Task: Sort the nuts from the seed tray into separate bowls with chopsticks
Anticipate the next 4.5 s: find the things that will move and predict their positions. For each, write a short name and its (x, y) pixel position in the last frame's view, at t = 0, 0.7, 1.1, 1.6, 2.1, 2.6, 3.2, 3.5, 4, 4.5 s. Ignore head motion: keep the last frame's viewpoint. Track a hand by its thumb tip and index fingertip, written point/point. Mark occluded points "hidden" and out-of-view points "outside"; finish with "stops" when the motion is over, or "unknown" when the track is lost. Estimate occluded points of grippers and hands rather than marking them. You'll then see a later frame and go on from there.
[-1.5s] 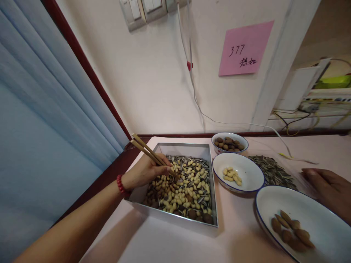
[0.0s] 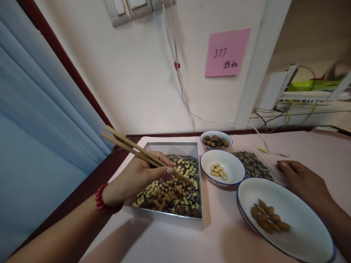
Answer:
pair of wooden chopsticks: (148, 157) (160, 154) (167, 163) (164, 164) (161, 164) (165, 172) (169, 172) (168, 165) (154, 152) (222, 152)
brown almond: hidden hidden hidden hidden hidden hidden hidden hidden (186, 176) (281, 202)
left hand: (177, 169)/(174, 168) (173, 165)/(174, 166) (183, 175)/(184, 176) (181, 177)/(181, 177) (180, 175)/(181, 176) (181, 180)/(184, 182) (185, 180)/(188, 181) (183, 175)/(184, 176) (172, 159)/(170, 159) (266, 180)/(266, 180)

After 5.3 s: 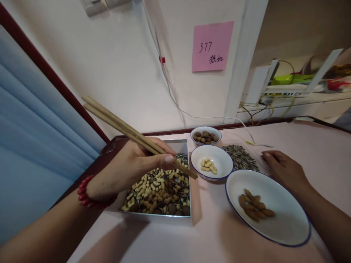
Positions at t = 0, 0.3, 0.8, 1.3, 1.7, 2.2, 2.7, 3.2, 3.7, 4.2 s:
pair of wooden chopsticks: (144, 141) (145, 156) (150, 160) (152, 161) (154, 163) (156, 163) (156, 166) (156, 170) stops
left hand: (178, 158)/(176, 157) (167, 172)/(167, 172) (168, 172)/(169, 173) (171, 173)/(173, 170) (170, 174)/(174, 171) (171, 173)/(175, 172) (172, 174)/(177, 173) (174, 178)/(180, 176) (173, 178)/(178, 179) (173, 176)/(179, 176)

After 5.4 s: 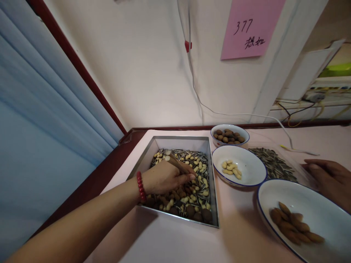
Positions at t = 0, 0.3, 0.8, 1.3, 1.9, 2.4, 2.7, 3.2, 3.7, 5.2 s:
pair of wooden chopsticks: (178, 167) (177, 166) (179, 170) (168, 157) (168, 155) (175, 160) (175, 161) (177, 164) (176, 167) (263, 172)
left hand: (195, 177)/(198, 178) (195, 177)/(200, 176) (195, 178)/(199, 180) (189, 168)/(191, 168) (192, 168)/(192, 171) (195, 173)/(198, 173) (194, 173)/(198, 173) (194, 175)/(198, 175) (193, 175)/(196, 175) outside
right hand: (309, 167)/(305, 165) (309, 166)/(306, 165) (310, 165)/(304, 165) (310, 166)/(306, 166) (310, 166)/(305, 165) (309, 165)/(304, 165) (310, 166)/(306, 165) (309, 166)/(305, 165) (309, 165)/(305, 165) (309, 161)/(299, 158)

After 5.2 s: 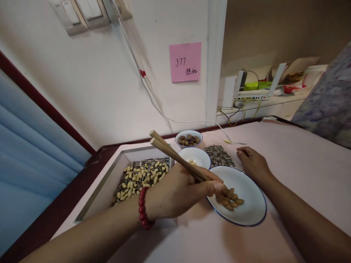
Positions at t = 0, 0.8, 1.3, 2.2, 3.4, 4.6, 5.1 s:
pair of wooden chopsticks: (188, 165) (131, 165) (145, 169) (145, 138) (137, 147) (170, 142) (130, 157)
left hand: (226, 186)/(229, 187) (154, 178)/(157, 180) (161, 184)/(162, 188) (168, 144)/(173, 147) (154, 155)/(151, 158) (185, 151)/(184, 153) (149, 167)/(147, 169)

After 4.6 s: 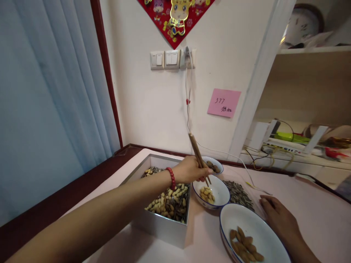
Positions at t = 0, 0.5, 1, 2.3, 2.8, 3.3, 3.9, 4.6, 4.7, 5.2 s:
pair of wooden chopsticks: (200, 159) (161, 159) (162, 162) (164, 163) (158, 146) (179, 148) (163, 162) (162, 166) (162, 166) (155, 161)
left hand: (212, 171)/(210, 174) (174, 174)/(171, 175) (172, 176)/(169, 177) (173, 179)/(171, 180) (172, 152)/(176, 154) (196, 157)/(196, 160) (178, 178)/(174, 180) (176, 180)/(172, 181) (176, 182)/(172, 182) (171, 172)/(168, 175)

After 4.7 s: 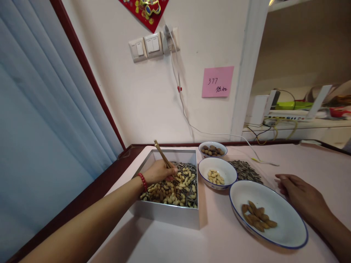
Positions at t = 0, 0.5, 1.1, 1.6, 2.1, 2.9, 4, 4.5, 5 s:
pair of wooden chopsticks: (165, 159) (157, 156) (162, 159) (161, 159) (164, 163) (163, 162) (162, 160) (165, 140) (178, 141)
pale peanut in shell: hidden hidden hidden hidden hidden hidden (179, 181) (197, 154) hidden
left hand: (181, 172)/(177, 173) (174, 163)/(172, 166) (178, 167)/(175, 170) (178, 170)/(177, 171) (178, 176)/(178, 177) (179, 177)/(179, 178) (177, 167)/(175, 170) (181, 142)/(185, 144) (197, 146)/(199, 148)

